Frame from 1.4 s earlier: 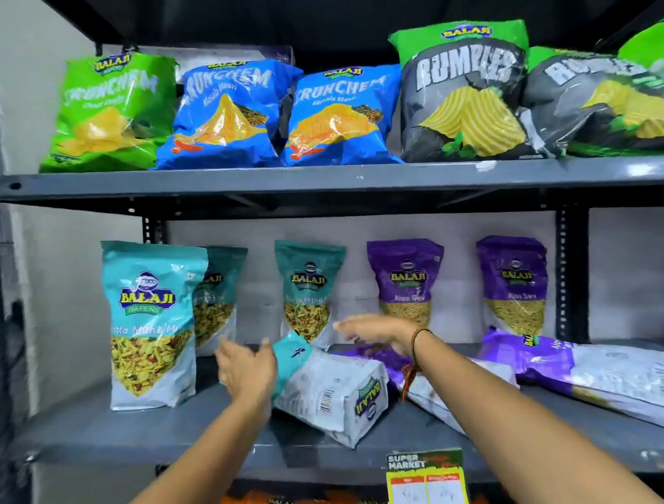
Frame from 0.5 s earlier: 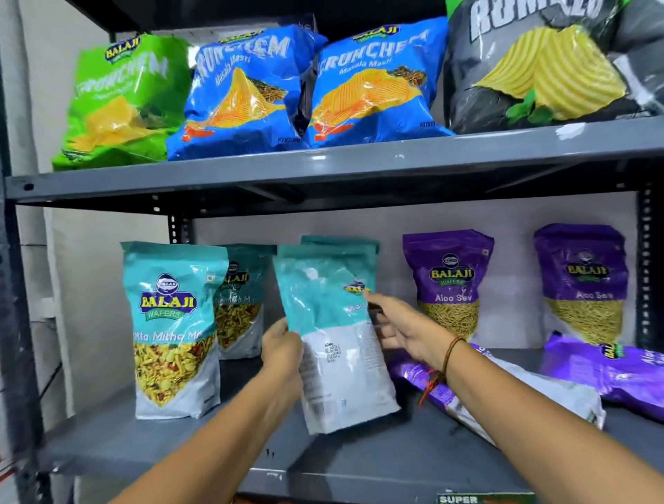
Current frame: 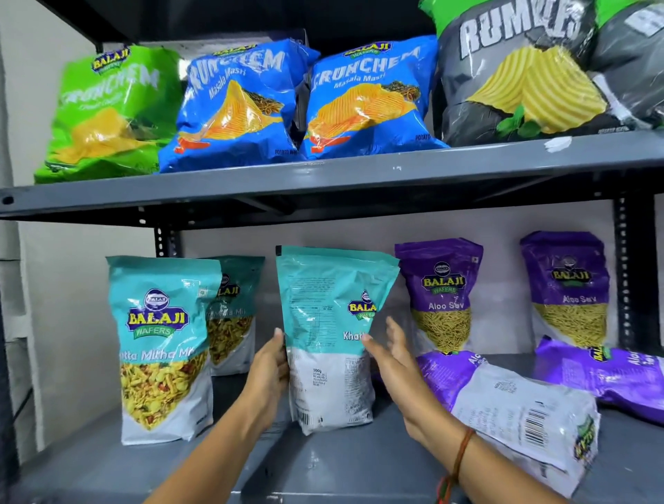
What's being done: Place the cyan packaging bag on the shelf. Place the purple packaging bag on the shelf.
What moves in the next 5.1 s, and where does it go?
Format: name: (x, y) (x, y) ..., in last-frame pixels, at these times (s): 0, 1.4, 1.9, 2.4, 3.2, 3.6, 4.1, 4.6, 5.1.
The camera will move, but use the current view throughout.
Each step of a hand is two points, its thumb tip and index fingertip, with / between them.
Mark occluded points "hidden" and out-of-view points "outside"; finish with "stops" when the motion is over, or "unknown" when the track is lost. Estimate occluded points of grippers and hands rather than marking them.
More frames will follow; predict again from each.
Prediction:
cyan Balaji snack bag: (331, 339) (320, 341) (312, 339) stops
purple Aloo Sev bag: (508, 410) (508, 410) (508, 410) (503, 411) (493, 307) (492, 338) (488, 342) (476, 336) (472, 332)
left hand: (284, 332)/(303, 337) (320, 387)/(301, 356) (348, 320)/(289, 292) (464, 383)/(430, 389) (451, 324)/(469, 306) (446, 336)/(463, 337) (423, 336)/(440, 356) (465, 363)/(449, 353) (487, 349)/(424, 323)
right hand: (363, 337)/(377, 315) (344, 384)/(342, 363) (369, 330)/(389, 300) (487, 345)/(488, 360) (505, 296)/(504, 297) (515, 359)/(538, 329) (512, 381)/(499, 352) (512, 391)/(508, 365) (511, 371)/(515, 338)

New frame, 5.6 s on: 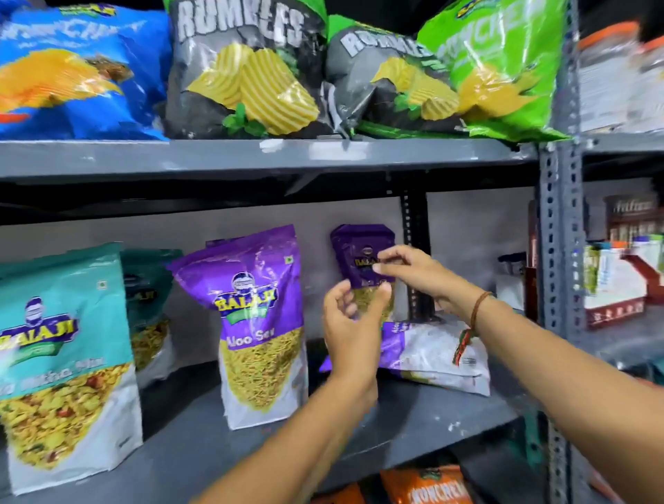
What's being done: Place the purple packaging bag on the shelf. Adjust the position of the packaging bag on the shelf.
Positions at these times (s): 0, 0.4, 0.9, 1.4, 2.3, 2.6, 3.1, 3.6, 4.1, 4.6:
purple Aloo Sev bag: (415, 353) (422, 352) (414, 301) (412, 299) (418, 300) (404, 301) (401, 302) (401, 301) (408, 299) (408, 299)
left hand: (388, 290)/(357, 281) (416, 340)/(395, 358) (399, 319)/(397, 292) (396, 311)/(396, 301) (409, 308)/(390, 310) (428, 340)/(392, 317) (427, 352)/(390, 325) (435, 355)/(391, 324) (277, 310)/(223, 294) (270, 403)/(241, 356)
right hand: (373, 268)/(374, 260) (411, 326)/(410, 345) (417, 280)/(419, 293) (428, 310)/(438, 296) (438, 331)/(444, 311) (432, 334)/(428, 313) (431, 345)/(424, 325) (433, 343)/(428, 317) (343, 332)/(372, 291) (265, 394)/(284, 347)

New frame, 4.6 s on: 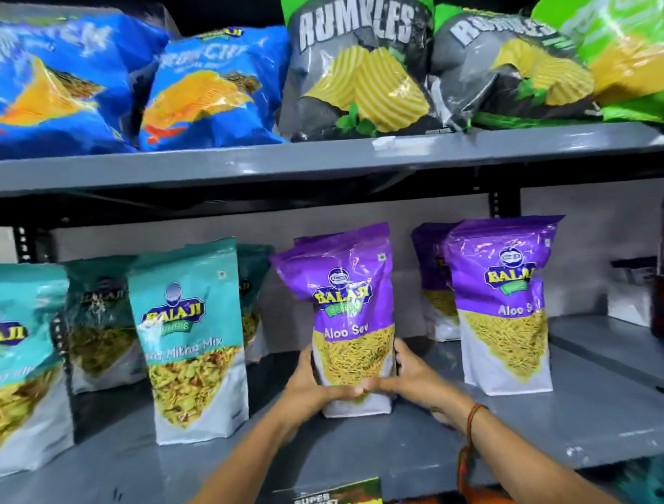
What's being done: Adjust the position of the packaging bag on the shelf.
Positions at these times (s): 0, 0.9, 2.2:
cyan Balaji snack bag: (193, 343) (193, 343) (207, 337)
left hand: (364, 397)/(329, 349) (323, 353)/(279, 307) (173, 421)/(158, 382)
right hand: (358, 387)/(370, 344) (353, 322)/(405, 280) (204, 418)/(232, 373)

